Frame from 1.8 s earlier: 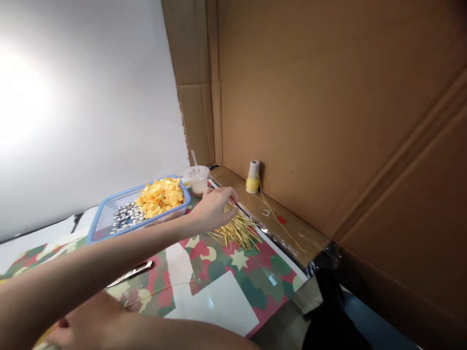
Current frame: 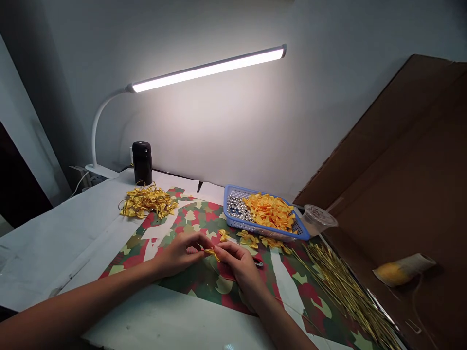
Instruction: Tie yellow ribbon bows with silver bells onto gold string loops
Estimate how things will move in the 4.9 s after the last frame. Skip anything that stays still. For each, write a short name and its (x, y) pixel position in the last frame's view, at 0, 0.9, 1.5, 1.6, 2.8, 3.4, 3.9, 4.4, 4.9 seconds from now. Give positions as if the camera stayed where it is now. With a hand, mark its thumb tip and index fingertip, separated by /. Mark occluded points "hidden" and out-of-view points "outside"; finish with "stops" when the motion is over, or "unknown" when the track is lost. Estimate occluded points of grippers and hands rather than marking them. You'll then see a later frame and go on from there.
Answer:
yellow ribbon bow: (211, 253) (214, 260) (215, 279) (214, 282) (204, 343) (204, 343) (204, 343) hidden hidden
gold string: (292, 310) (245, 242) (268, 255) (268, 259) (226, 314) (228, 312) (237, 298) (221, 277) (216, 275)
sewing needle: hidden (274, 228) (326, 232) (329, 234) hidden hidden (211, 244) hidden hidden
left hand: (210, 251)/(212, 252) (211, 261)/(213, 261) (215, 277)/(215, 277) (214, 284)/(215, 281) (214, 259)/(218, 258) (216, 248)/(211, 254) (209, 237)/(205, 240) (199, 226)/(197, 230) (201, 233)/(200, 238)
right hand: (215, 247)/(213, 252) (286, 219)/(287, 222) (338, 228)/(339, 236) (343, 230)/(344, 238) (221, 251)/(222, 255) (222, 259)/(224, 256) (252, 243)/(252, 246) (234, 203)/(235, 206) (225, 199)/(228, 202)

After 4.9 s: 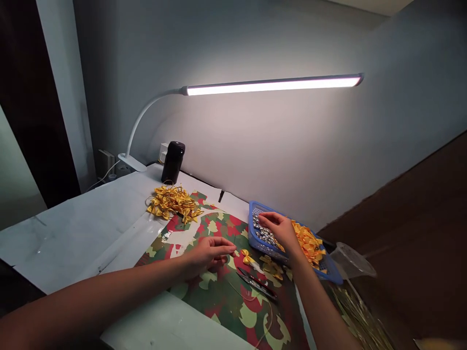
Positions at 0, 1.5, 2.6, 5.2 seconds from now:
yellow ribbon bow: hidden hidden outside (281, 292)
silver bell: hidden (239, 234) (227, 254) hidden
gold string: (244, 297) (257, 303) (247, 244) hidden
left hand: (240, 248)/(232, 252) (240, 244)/(233, 251) outside (275, 296)/(272, 290)
right hand: (256, 213)/(256, 217) (241, 237)/(241, 234) (318, 208)/(317, 210) unknown

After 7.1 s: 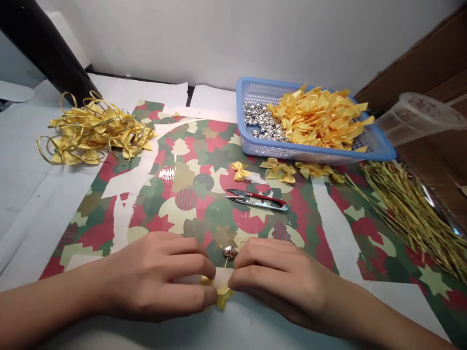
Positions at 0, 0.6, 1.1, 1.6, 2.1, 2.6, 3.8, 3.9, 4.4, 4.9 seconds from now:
yellow ribbon bow: (219, 293) (221, 303) (216, 309) (215, 309) (214, 312) (213, 315) stops
gold string: (226, 262) (232, 267) (236, 270) (239, 278) (217, 248) stops
left hand: (200, 286)/(212, 302) (188, 320)/(224, 321) (204, 304)/(208, 332) (201, 302)/(190, 320) (201, 303)/(190, 318) (203, 303)/(188, 322) (201, 305)/(186, 327) (202, 303)/(188, 327) (201, 303)/(196, 330) (202, 307)/(193, 328)
right hand: (242, 276)/(231, 290) (235, 282)/(224, 288) (242, 304)/(228, 314) (250, 258)/(251, 270) (235, 297)/(225, 310) (235, 290)/(223, 311) (228, 299)/(217, 310) (226, 300)/(215, 312) (234, 296)/(228, 306) (242, 293)/(243, 310)

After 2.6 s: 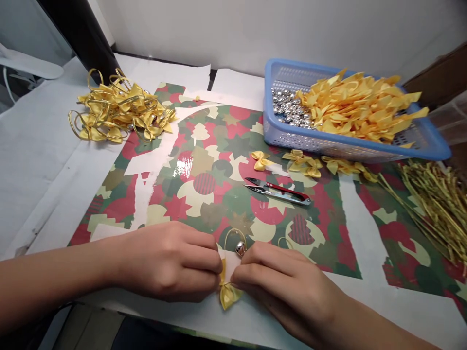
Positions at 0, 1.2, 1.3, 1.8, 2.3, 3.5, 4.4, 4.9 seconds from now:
sewing needle: hidden hidden hidden (230, 280) (238, 287) (259, 284) (232, 282) (231, 283)
left hand: (217, 278)/(201, 293) (215, 280)/(199, 298) (217, 277)/(201, 297) (216, 277)/(209, 301) (217, 281)/(205, 299) (211, 283)/(204, 293) (213, 282)/(208, 295) (213, 281)/(208, 297)
right hand: (251, 270)/(235, 288) (244, 276)/(229, 286) (242, 277)/(227, 288) (249, 275)/(240, 284) (256, 274)/(254, 291) (274, 278)/(277, 295) (262, 271)/(243, 288) (259, 272)/(246, 288)

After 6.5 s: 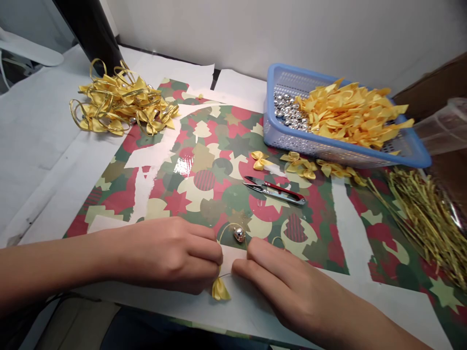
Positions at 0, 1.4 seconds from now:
yellow ribbon bow: (219, 287) (216, 238)
gold string: (231, 224) (221, 218)
left hand: (215, 272)/(201, 289) (217, 239)/(209, 242)
right hand: (249, 269)/(243, 284) (232, 234)/(223, 243)

